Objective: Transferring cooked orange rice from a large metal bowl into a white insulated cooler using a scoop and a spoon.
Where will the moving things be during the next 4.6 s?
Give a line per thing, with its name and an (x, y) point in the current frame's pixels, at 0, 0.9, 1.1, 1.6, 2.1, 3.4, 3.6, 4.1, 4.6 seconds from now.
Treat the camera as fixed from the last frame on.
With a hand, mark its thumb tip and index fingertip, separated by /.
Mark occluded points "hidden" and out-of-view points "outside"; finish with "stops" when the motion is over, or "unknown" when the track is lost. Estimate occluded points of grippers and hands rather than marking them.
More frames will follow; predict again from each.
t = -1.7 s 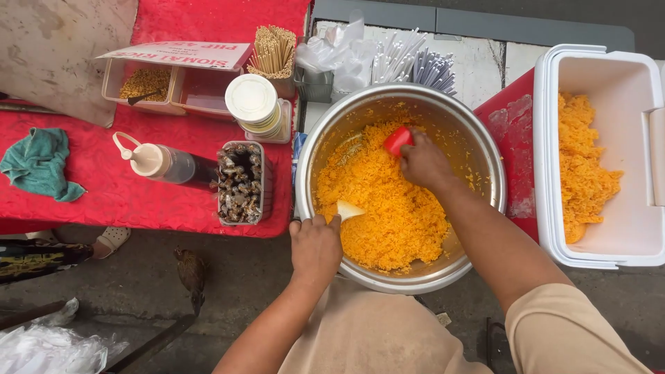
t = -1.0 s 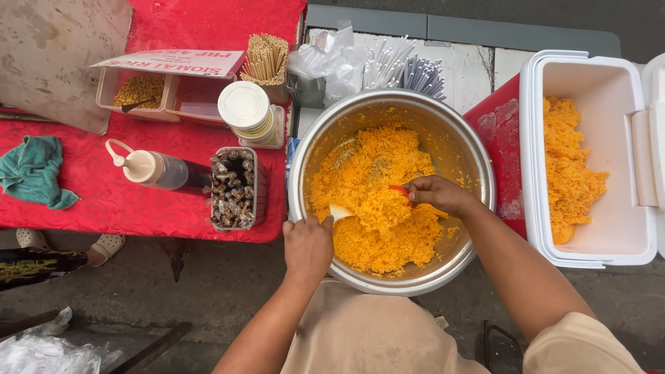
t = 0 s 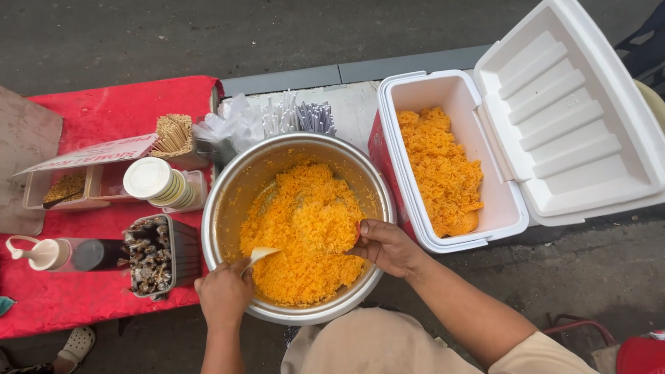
red plastic scoop cup: (353, 231) (368, 220) (422, 171) (489, 138) (335, 192) (332, 240) (335, 241) (339, 233) (380, 197)
right hand: (359, 230)/(356, 233) (382, 222)/(383, 231) (458, 177)/(432, 151) (488, 165)/(493, 171) (339, 213)/(343, 211) (338, 241)/(349, 247) (342, 243)/(350, 252) (345, 239)/(349, 248) (413, 197)/(390, 191)

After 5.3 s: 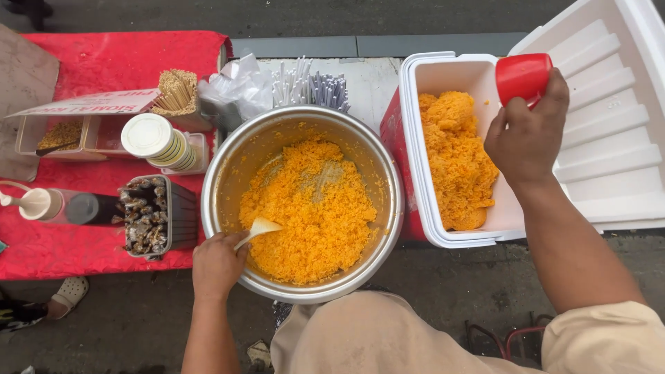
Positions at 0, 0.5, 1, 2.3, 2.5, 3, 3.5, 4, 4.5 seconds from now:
red plastic scoop cup: (523, 79) (332, 150) (263, 192) (354, 221) (381, 207) (479, 187) (363, 177) (341, 218) (312, 229)
cream plastic rice spoon: (260, 228) (252, 228) (245, 240) (262, 238) (264, 237) (262, 238) (255, 236) stops
left hand: (246, 245)/(246, 235) (242, 245)/(243, 235) (232, 257)/(238, 251) (251, 250)/(249, 245) (253, 248)/(250, 245) (251, 249)/(248, 246) (243, 251)/(242, 244) (247, 252)/(245, 255) (246, 253)/(244, 257)
right hand: (508, 105)/(516, 113) (325, 167)/(328, 167) (277, 205)/(279, 204) (362, 224)/(370, 229) (399, 212)/(388, 205) (489, 214)/(498, 212) (368, 204)/(373, 202) (344, 237)/(347, 236) (320, 231)/(327, 236)

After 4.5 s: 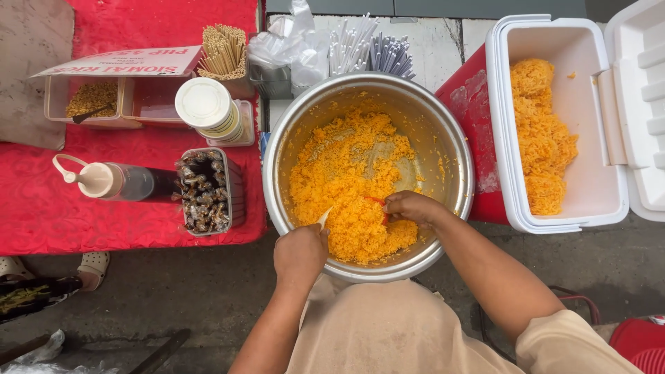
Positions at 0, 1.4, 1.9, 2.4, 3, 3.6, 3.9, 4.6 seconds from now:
red plastic scoop cup: (376, 206) (437, 193) outside (646, 141) (399, 133) (411, 155) (353, 117) (314, 157)
cream plastic rice spoon: (324, 217) (328, 216) (329, 216) (328, 218) (325, 215) (308, 193) (305, 188) (317, 187)
left hand: (322, 232)/(317, 236) (327, 228)/(318, 226) (327, 229)/(316, 227) (328, 230)/(318, 226) (327, 232)/(319, 227) (308, 225)/(303, 208) (302, 225)/(300, 206) (295, 224)/(299, 209)
right hand: (385, 208)/(393, 213) (452, 206)/(447, 207) outside (635, 179)/(646, 183) (395, 156)/(399, 150) (405, 160)/(411, 176) (346, 129)/(347, 135) (325, 174)/(332, 177)

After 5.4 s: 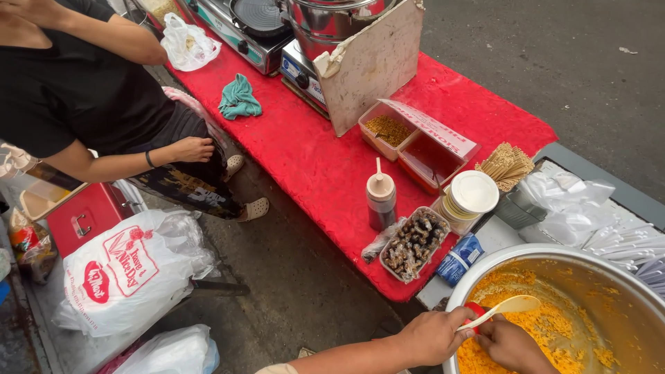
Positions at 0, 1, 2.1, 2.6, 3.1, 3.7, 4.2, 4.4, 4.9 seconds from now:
red plastic scoop cup: (475, 313) (548, 370) outside outside outside outside outside outside (584, 303)
cream plastic rice spoon: (511, 305) (499, 300) (499, 307) (496, 305) (503, 319) (556, 290) (524, 312) (510, 322) (473, 347)
left hand: (469, 333)/(471, 315) (461, 331)/(466, 311) (469, 335)/(463, 318) (468, 335)/(461, 317) (479, 345)/(481, 325) (532, 299)/(536, 300) (484, 316)/(479, 312) (484, 335)/(474, 338) outside/(461, 359)
right hand: (475, 336)/(480, 344) outside outside outside outside outside outside outside (578, 331)/(572, 327)

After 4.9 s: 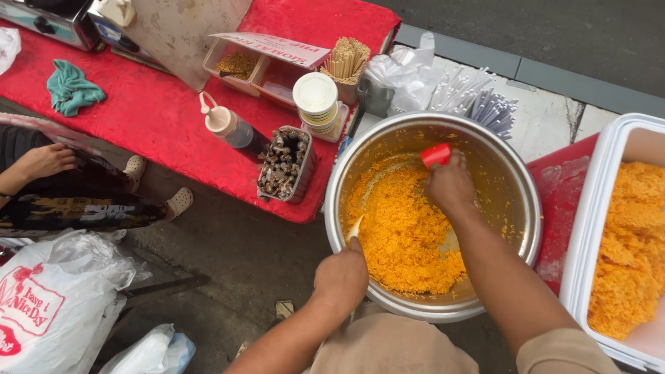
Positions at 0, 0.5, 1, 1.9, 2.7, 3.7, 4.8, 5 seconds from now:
red plastic scoop cup: (435, 156) (347, 210) (418, 159) (396, 162) (380, 174) (408, 241) (369, 234) (411, 193)
cream plastic rice spoon: (355, 228) (347, 243) (345, 223) (354, 213) (346, 211) (376, 163) (354, 188) (357, 196)
left hand: (349, 270)/(351, 241) (341, 300)/(342, 260) (337, 269)/(338, 237) (344, 258)/(346, 230) (334, 256)/(337, 226) (372, 193)/(374, 174) (328, 227)/(338, 200) (345, 229)/(344, 213)
right hand: (436, 179)/(434, 179) (379, 227)/(353, 211) (427, 184)/(421, 185) (405, 190)/(400, 183) (394, 201)/(390, 198) (425, 259)/(419, 255) (389, 247)/(387, 247) (428, 213)/(427, 216)

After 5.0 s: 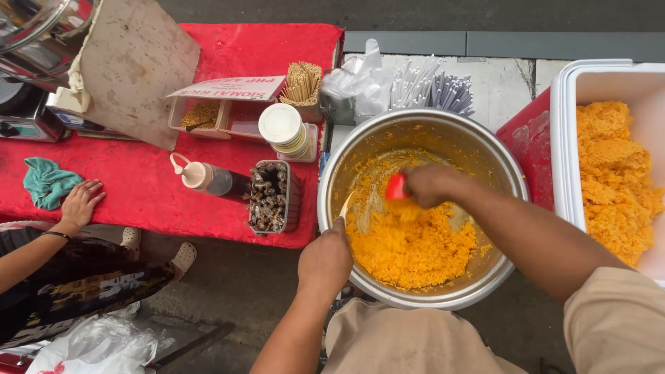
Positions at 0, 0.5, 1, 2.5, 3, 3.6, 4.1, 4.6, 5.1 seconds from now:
red plastic scoop cup: (397, 187) (425, 222) (420, 228) (462, 224) (462, 226) outside outside (606, 155) (446, 146)
cream plastic rice spoon: (346, 206) (378, 233) (385, 230) (385, 194) (370, 183) (363, 179) (364, 180) (384, 192) (384, 182)
left hand: (343, 241)/(338, 225) (380, 256)/(375, 257) (380, 243)/(377, 241) (365, 227)/(366, 208) (356, 221)/(353, 202) (355, 222)/(349, 202) (356, 225)/(350, 205) (369, 229)/(368, 211) (362, 200)/(371, 188)
right hand: (418, 201)/(418, 204) (436, 239)/(435, 239) (424, 221)/(422, 234) (474, 241)/(474, 253) (475, 237)/(486, 253) outside outside (615, 186)/(612, 188) (442, 172)/(445, 148)

